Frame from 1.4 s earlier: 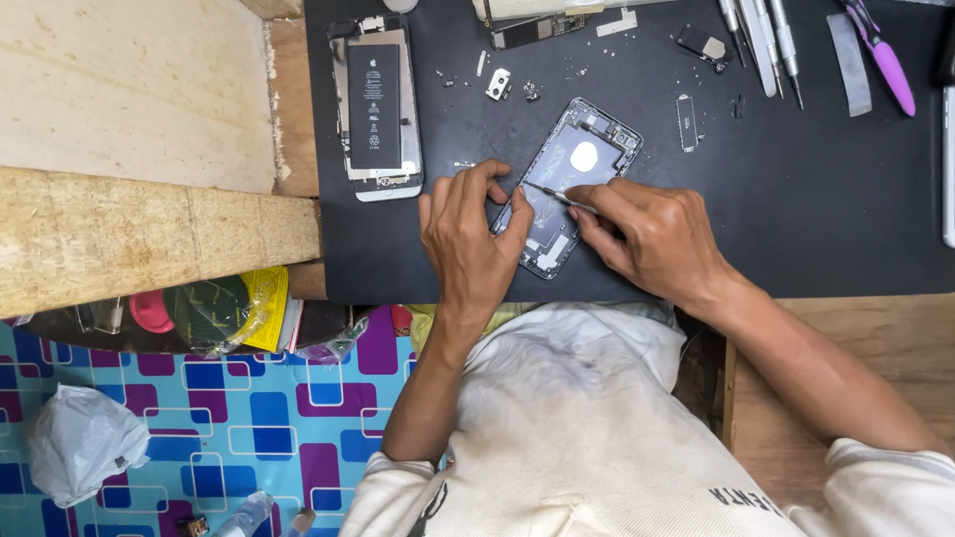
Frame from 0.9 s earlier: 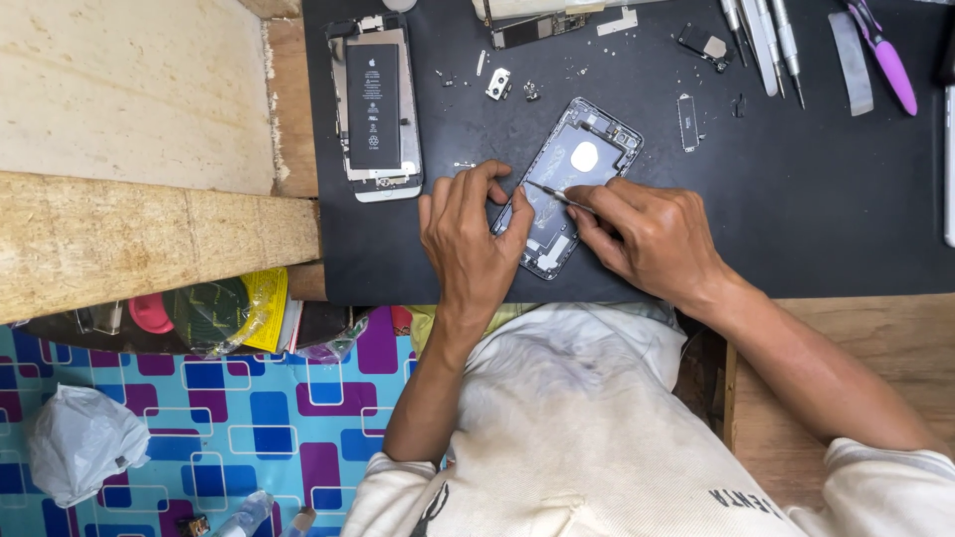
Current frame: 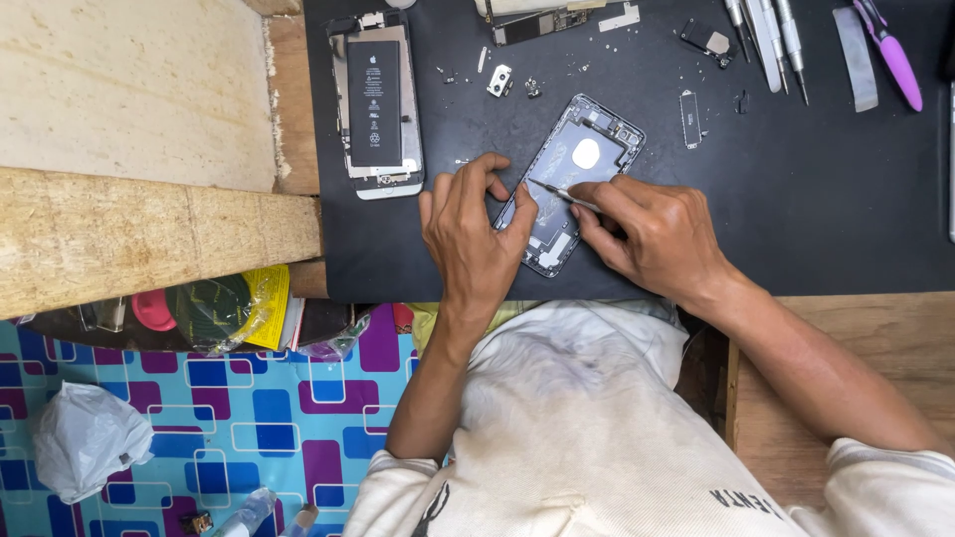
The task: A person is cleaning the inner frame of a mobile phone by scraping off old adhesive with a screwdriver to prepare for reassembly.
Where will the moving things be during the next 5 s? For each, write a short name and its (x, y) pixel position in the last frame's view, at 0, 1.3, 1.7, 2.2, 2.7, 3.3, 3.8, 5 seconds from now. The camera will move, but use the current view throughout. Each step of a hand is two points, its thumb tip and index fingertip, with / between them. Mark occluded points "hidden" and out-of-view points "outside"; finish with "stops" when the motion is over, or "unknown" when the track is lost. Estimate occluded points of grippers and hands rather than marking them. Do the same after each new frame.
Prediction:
silver precision screwdriver: (575, 200) (558, 172) (555, 174) (561, 170) (560, 169) (580, 172) (591, 201) (582, 198)
left hand: (518, 190)/(507, 166) (513, 191)/(478, 167) (515, 192)/(481, 167) (515, 191)/(482, 169) (516, 191)/(483, 169) (516, 191)/(485, 170) (519, 189)/(492, 166) (522, 187)/(494, 166)
right hand: (574, 205)/(573, 200) (553, 173)/(551, 171) (554, 169)/(557, 173) (552, 171)/(551, 162) (549, 172)/(546, 162) (561, 172)/(556, 161) (587, 200)/(587, 192) (579, 199)/(578, 192)

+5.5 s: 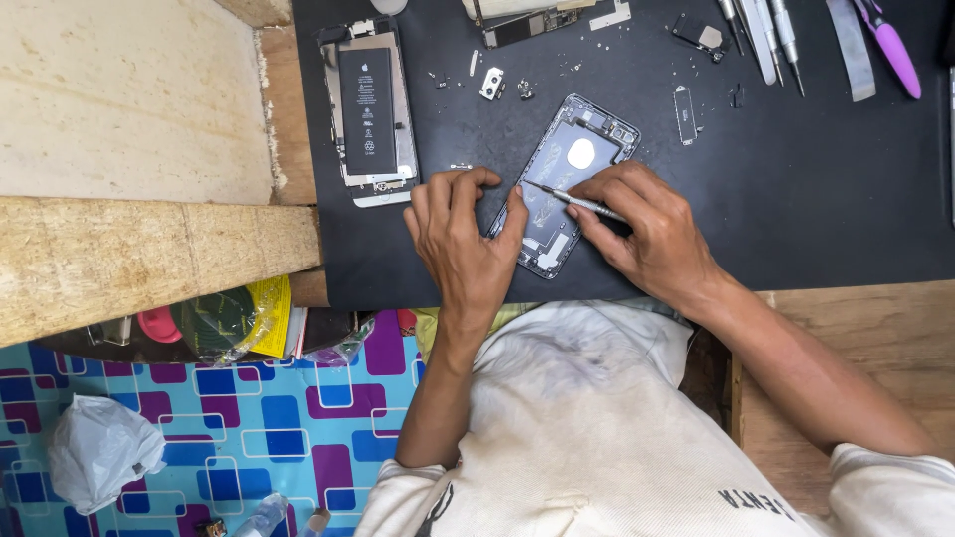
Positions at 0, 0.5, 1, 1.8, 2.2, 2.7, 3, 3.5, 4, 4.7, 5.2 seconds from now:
silver precision screwdriver: (577, 201) (569, 203) (566, 202) (566, 197) (567, 199) (567, 202) (574, 204) (581, 209) (579, 207) (686, 191) (690, 204)
left hand: (517, 191)/(499, 183) (511, 192)/(511, 194) (510, 193)/(509, 195) (557, 267)/(500, 199) (556, 268)/(500, 201) (556, 264)/(501, 199) (531, 236)/(498, 199) (522, 198)/(516, 187) (514, 194)/(515, 186) stops
right hand: (571, 203)/(569, 195) (561, 203)/(560, 196) (560, 202)/(557, 192) (563, 198)/(559, 193) (561, 199)/(557, 191) (561, 202)/(558, 194) (565, 204)/(565, 196) (570, 203)/(568, 198) (571, 203)/(572, 198) (693, 190)/(675, 170) (694, 207)/(674, 187)

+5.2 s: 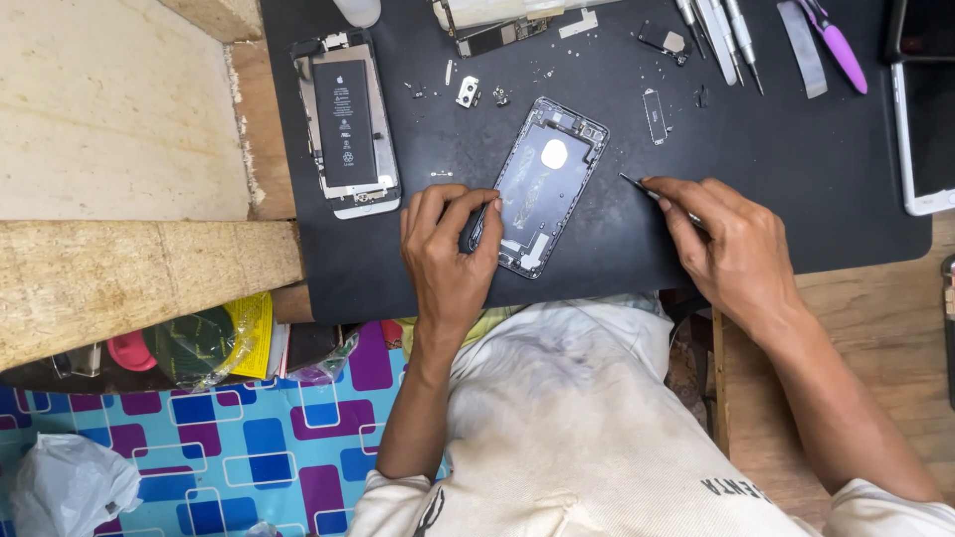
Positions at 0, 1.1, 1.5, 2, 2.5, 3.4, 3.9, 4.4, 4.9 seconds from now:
silver precision screwdriver: (664, 201) (665, 210) (665, 205) (667, 204) (565, 186) (517, 188) stops
left hand: (493, 202)/(496, 197) (442, 201)/(450, 199) (478, 201)/(481, 199) (483, 208)/(485, 210) (479, 206)/(480, 192) (489, 209)/(469, 204) (464, 206)/(457, 210) (486, 207)/(441, 192) (491, 200)/(438, 172)
right hand: (668, 204)/(648, 185) (662, 210)/(648, 195) (664, 208)/(652, 191) (665, 204)/(652, 191) (551, 195)/(543, 175) (505, 203)/(504, 195) (516, 193)/(510, 187) (515, 193)/(502, 183) (513, 194)/(500, 182)

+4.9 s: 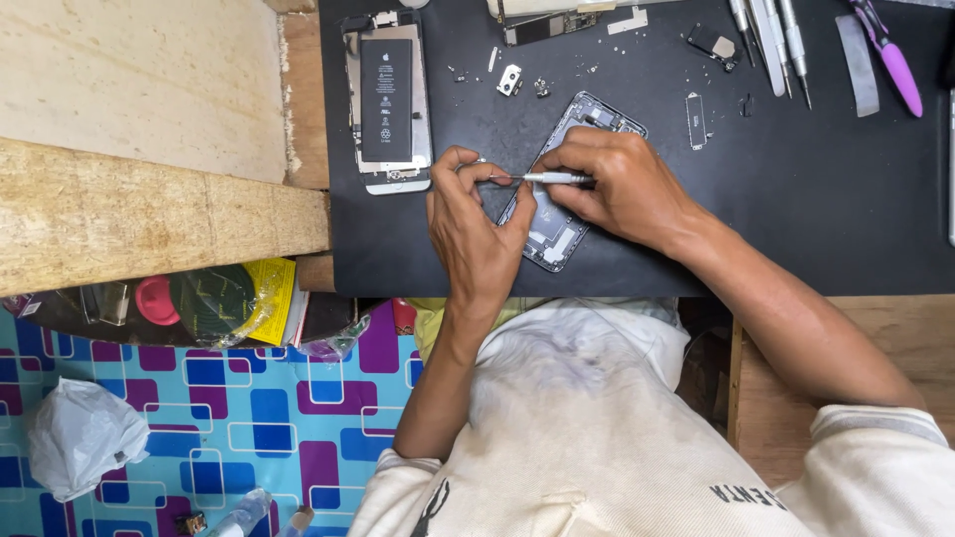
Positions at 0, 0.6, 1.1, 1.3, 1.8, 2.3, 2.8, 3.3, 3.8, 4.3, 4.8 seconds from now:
silver precision screwdriver: (549, 178) (613, 196) (593, 199) (601, 207) (596, 211) (597, 212) (596, 214) (599, 196) (589, 194) (606, 203) (603, 209)
left hand: (525, 188)/(477, 154) (530, 185)/(487, 151) (531, 181)/(491, 150) stops
right hand: (547, 184)/(536, 170) (603, 197)/(598, 179) (590, 202)/(589, 195) (595, 202)/(589, 201) (590, 206)/(585, 206) (589, 213)/(588, 208) (589, 213)/(588, 208) (590, 192)/(589, 187) (582, 192)/(580, 187) (588, 198)/(593, 191) (586, 206)/(590, 201)

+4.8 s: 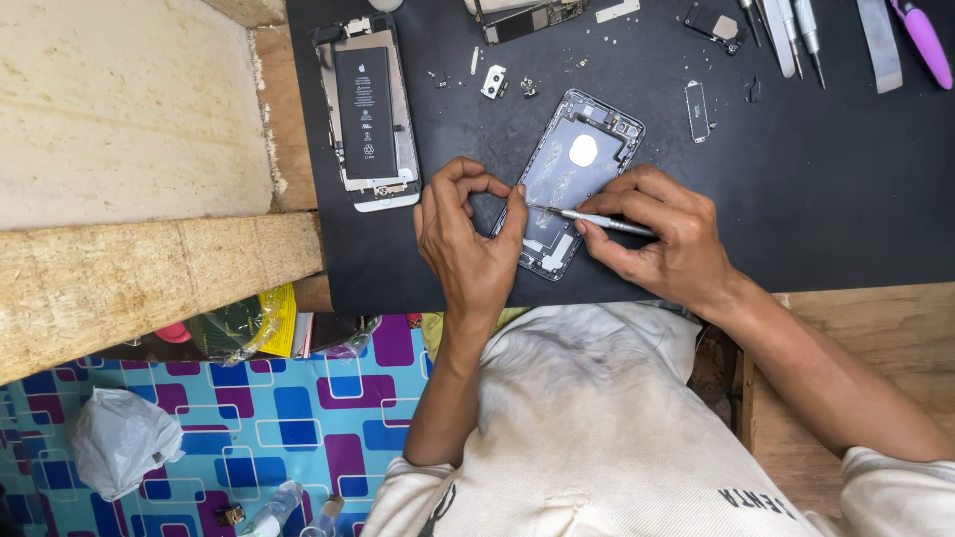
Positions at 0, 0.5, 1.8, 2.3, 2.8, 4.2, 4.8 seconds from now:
silver precision screwdriver: (595, 219) (598, 210) (578, 204) (577, 207) (572, 206) (576, 202) (584, 193)
left hand: (517, 188)/(481, 168) (518, 189)/(484, 169) (520, 190)/(483, 172) (518, 192)/(483, 179) (516, 193)/(483, 186) (505, 232)/(483, 216) (499, 234)/(484, 223)
right hand: (578, 216)/(581, 211) (582, 205)/(586, 198) (571, 202)/(572, 194) (565, 206)/(563, 198) (563, 204)/(563, 197) (563, 202)/(580, 201) (568, 193)/(581, 190)

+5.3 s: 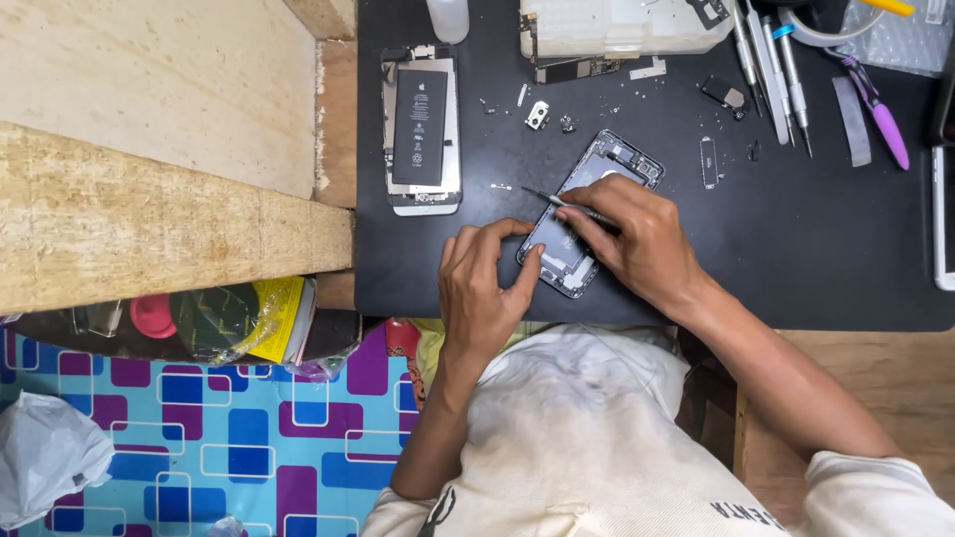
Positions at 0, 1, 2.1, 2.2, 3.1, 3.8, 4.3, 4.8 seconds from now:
silver precision screwdriver: (570, 206) (577, 205) (581, 210) (581, 211) (588, 205) (588, 206) (606, 241) (593, 251)
right hand: (560, 210)/(559, 203) (567, 204)/(565, 200) (576, 198)/(580, 202) (577, 197)/(580, 203) (573, 200)/(586, 201) (573, 199)/(586, 200) (590, 240)/(600, 232) (582, 248)/(590, 245)

